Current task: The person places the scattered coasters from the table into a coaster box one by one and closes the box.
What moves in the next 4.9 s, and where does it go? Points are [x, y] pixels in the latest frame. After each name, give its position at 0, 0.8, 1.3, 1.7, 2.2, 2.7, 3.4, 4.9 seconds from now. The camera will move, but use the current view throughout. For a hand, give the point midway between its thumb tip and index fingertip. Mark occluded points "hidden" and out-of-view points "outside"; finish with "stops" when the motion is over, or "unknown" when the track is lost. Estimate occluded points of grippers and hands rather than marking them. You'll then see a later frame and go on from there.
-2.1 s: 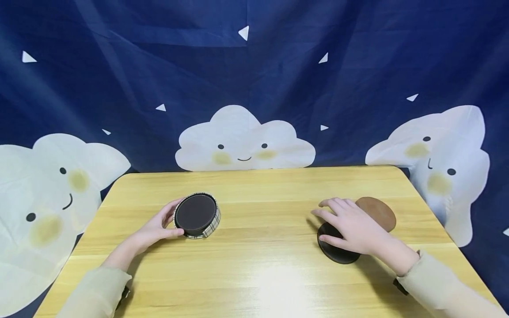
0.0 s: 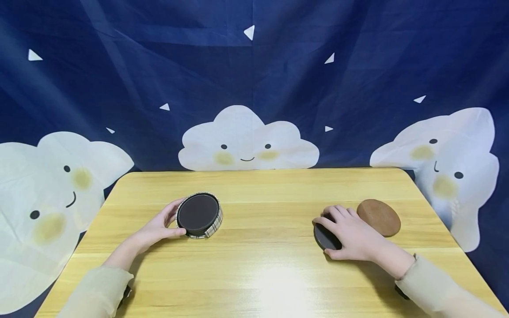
black round coaster: [333, 234] [316, 220] [300, 215] [284, 211] [263, 209] [243, 210] [219, 209] [194, 215]
right hand: [319, 236] [302, 223] [285, 219] [269, 215] [248, 214] [229, 217] [205, 217] [181, 220]

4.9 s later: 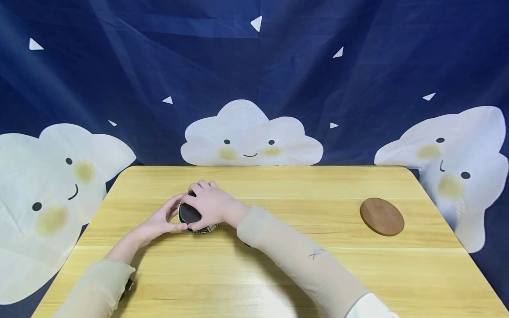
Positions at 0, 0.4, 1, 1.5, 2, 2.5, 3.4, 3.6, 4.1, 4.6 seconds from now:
right hand: [183, 216] [183, 216] [182, 215] [199, 203] [225, 193] [252, 188] [306, 184] [318, 183] [346, 188] [364, 196]

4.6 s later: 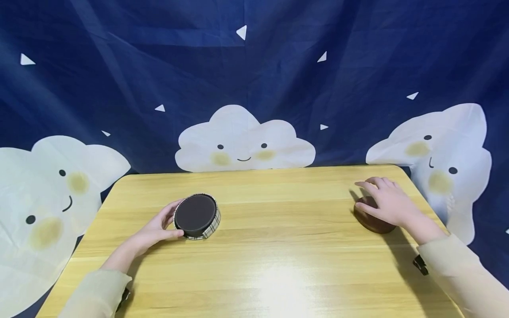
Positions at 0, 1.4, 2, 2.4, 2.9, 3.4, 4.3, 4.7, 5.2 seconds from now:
brown round coaster: [375, 216] [374, 213] [371, 210] [361, 204] [345, 197] [329, 194] [293, 196] [274, 198] [258, 199]
right hand: [356, 195] [360, 210] [357, 207] [348, 201] [332, 195] [316, 193] [279, 197] [261, 200] [244, 202]

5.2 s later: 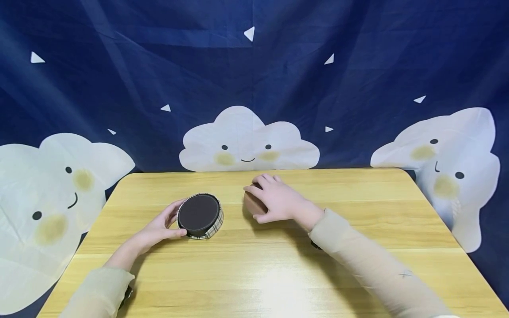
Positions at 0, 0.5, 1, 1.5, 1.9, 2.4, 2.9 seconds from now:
brown round coaster: [262, 200] [246, 201] [230, 202] [211, 205] [203, 208] [196, 212] [195, 213]
right hand: [248, 202] [232, 204] [216, 206] [197, 212] [188, 214] [180, 218] [179, 219]

